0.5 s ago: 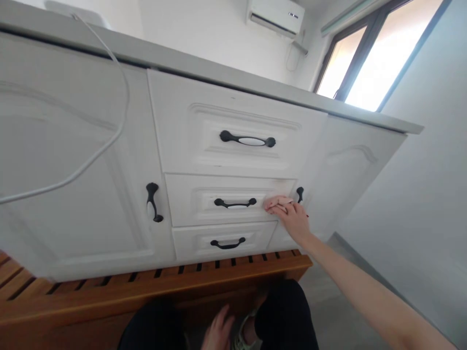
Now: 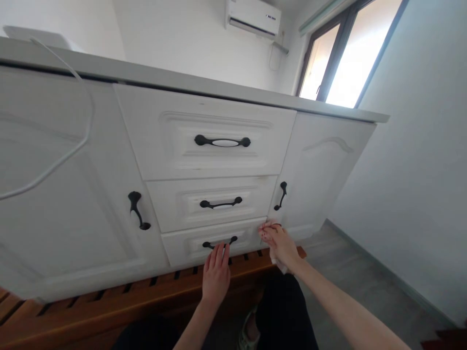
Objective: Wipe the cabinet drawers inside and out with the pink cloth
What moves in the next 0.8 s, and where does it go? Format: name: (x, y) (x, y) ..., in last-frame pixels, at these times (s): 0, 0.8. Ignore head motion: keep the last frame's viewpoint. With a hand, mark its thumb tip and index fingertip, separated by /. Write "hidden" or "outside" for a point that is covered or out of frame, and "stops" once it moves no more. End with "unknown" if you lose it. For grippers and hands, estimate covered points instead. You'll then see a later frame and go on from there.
pink cloth: (273, 243) (272, 324)
left hand: (224, 264)/(228, 246) (224, 265)/(228, 256)
right hand: (270, 238)/(262, 231) (269, 302)/(268, 287)

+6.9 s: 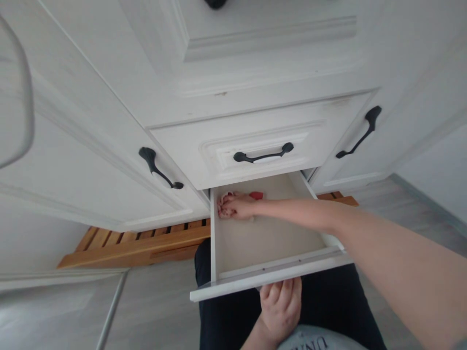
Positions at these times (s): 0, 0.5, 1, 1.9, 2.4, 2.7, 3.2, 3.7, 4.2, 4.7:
pink cloth: (236, 204) (232, 207) (255, 217) (270, 199) (285, 212) (296, 221) (316, 238) (239, 231) (213, 261) (243, 265)
white drawer with black handle: (270, 251) (272, 248) (272, 247) (270, 247) (270, 244) (269, 241) (269, 242) (279, 241) (281, 241) (277, 243)
right hand: (231, 217)/(226, 217) (238, 217)/(229, 219) (257, 229)/(239, 229) (274, 207)/(261, 207) unknown

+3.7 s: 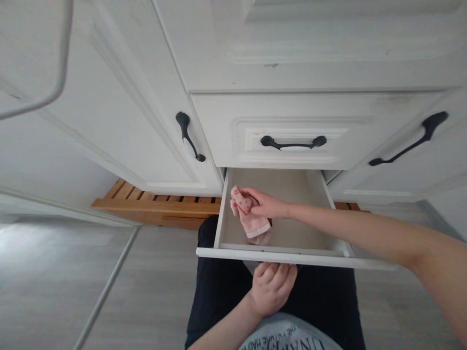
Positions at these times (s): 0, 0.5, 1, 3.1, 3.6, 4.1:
pink cloth: (248, 214) (221, 232) (248, 243) (333, 246) (318, 246) (235, 252)
white drawer with black handle: (283, 233) (286, 233) (281, 235) (275, 234) (279, 232) (269, 228)
right hand: (252, 213)/(235, 194) (227, 234)/(203, 232) (262, 254)/(238, 247) (305, 250)/(317, 252) (288, 239)/(299, 245) (218, 263)/(208, 257)

